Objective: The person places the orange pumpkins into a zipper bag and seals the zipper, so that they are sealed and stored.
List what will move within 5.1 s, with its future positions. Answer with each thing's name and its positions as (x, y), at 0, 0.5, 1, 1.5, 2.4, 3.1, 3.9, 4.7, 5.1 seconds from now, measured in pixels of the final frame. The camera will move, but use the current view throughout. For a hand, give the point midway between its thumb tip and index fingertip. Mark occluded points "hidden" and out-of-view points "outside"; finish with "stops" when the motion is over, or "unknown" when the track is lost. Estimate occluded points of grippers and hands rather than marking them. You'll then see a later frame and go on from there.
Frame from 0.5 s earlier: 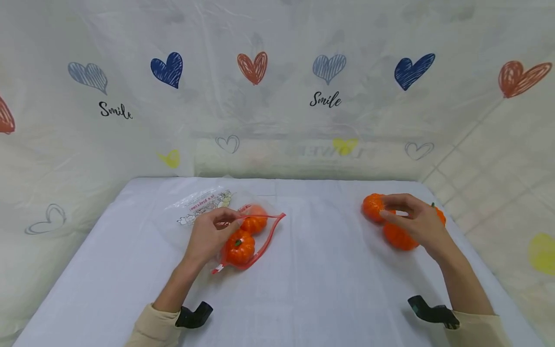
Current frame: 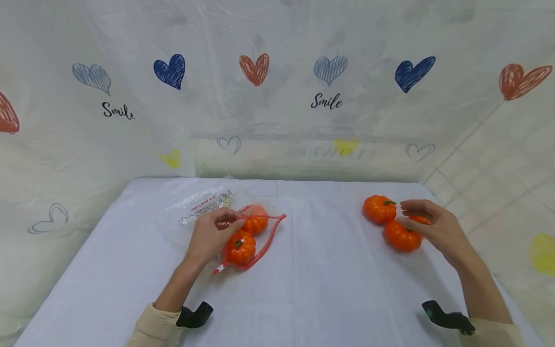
small orange pumpkin: (402, 236) (402, 236) (402, 235) (394, 237) (380, 238) (362, 237) (338, 233) (313, 232) (299, 234)
right hand: (410, 214) (418, 221) (417, 227) (408, 233) (393, 237) (376, 235) (355, 233) (329, 231) (316, 235)

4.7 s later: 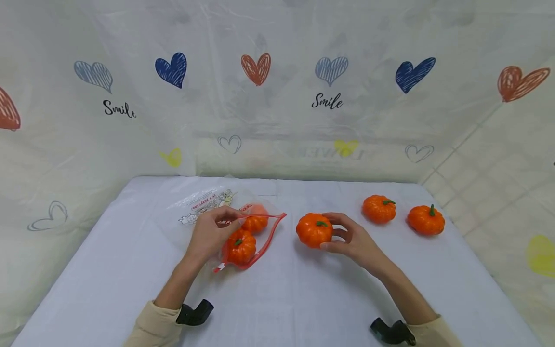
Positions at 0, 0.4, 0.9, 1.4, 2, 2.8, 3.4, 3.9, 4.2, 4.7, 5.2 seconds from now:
small orange pumpkin: (314, 230) (300, 233) (287, 237) (278, 238) (273, 236) (268, 231) (263, 229) stops
small orange pumpkin: (254, 218) (254, 218) (254, 218) (254, 218) (254, 218) (251, 211) (247, 209) (244, 207) stops
right hand: (329, 230) (316, 234) (301, 238) (291, 239) (289, 237) (284, 235) stops

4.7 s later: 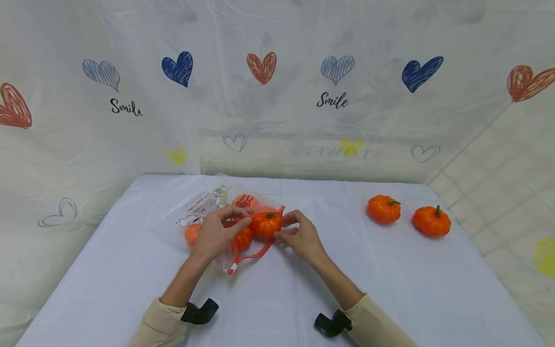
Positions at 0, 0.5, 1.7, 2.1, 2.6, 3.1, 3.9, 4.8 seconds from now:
small orange pumpkin: (383, 209) (383, 209) (383, 209) (383, 209) (383, 209) (383, 209) (383, 209) (363, 214)
right hand: (285, 228) (286, 231) (329, 213) (354, 205) (384, 200) (398, 199) (394, 207) (377, 214)

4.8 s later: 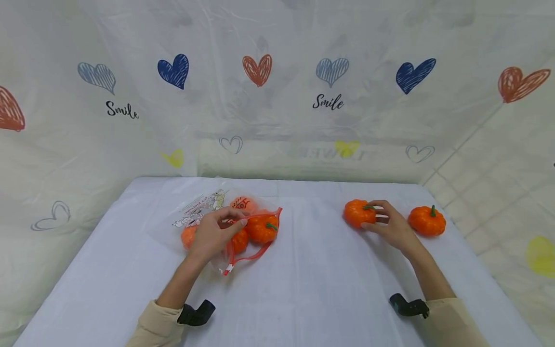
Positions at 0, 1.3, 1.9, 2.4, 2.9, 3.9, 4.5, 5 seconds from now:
small orange pumpkin: (262, 227) (262, 227) (262, 227) (262, 227) (262, 227) (262, 227) (255, 217) (251, 212)
small orange pumpkin: (359, 214) (331, 226) (320, 227) (303, 227) (292, 235) (282, 239) (275, 233) (269, 230)
small orange pumpkin: (243, 206) (243, 206) (243, 206) (243, 206) (243, 206) (243, 206) (232, 203) (228, 201)
right hand: (373, 215) (344, 223) (332, 226) (317, 225) (306, 235) (295, 237) (288, 231) (282, 230)

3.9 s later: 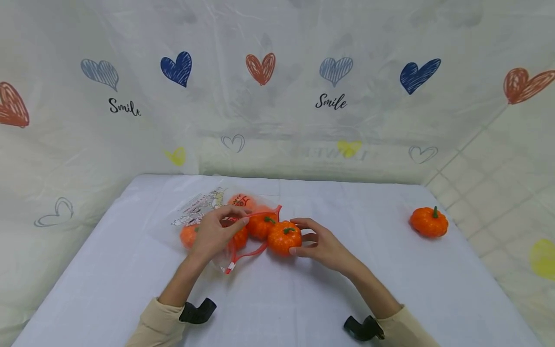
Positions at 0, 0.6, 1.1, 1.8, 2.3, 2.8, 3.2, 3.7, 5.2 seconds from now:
small orange pumpkin: (263, 224) (257, 216) (253, 211) stops
small orange pumpkin: (284, 238) (277, 232) (271, 230) (267, 236) (260, 240) (248, 244) (246, 244) stops
small orange pumpkin: (242, 204) (235, 202) (230, 199) stops
small orange pumpkin: (190, 236) (188, 237) (185, 236) (184, 235) (184, 235) (184, 235) (184, 233) stops
right hand: (297, 236) (290, 230) (284, 230) (281, 235) (276, 240) (265, 242) (262, 244) (257, 244) (341, 215)

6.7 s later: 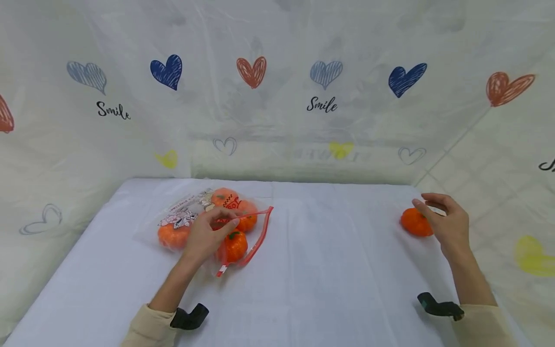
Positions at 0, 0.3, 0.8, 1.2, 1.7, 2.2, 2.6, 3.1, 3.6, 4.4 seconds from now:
small orange pumpkin: (416, 222) (416, 222) (416, 222) (414, 222) (397, 226) (380, 226) (367, 226) (352, 227) (343, 225) (320, 227)
right hand: (427, 199) (434, 203) (440, 209) (427, 219) (410, 223) (391, 226) (377, 226) (362, 226) (353, 223) (333, 226)

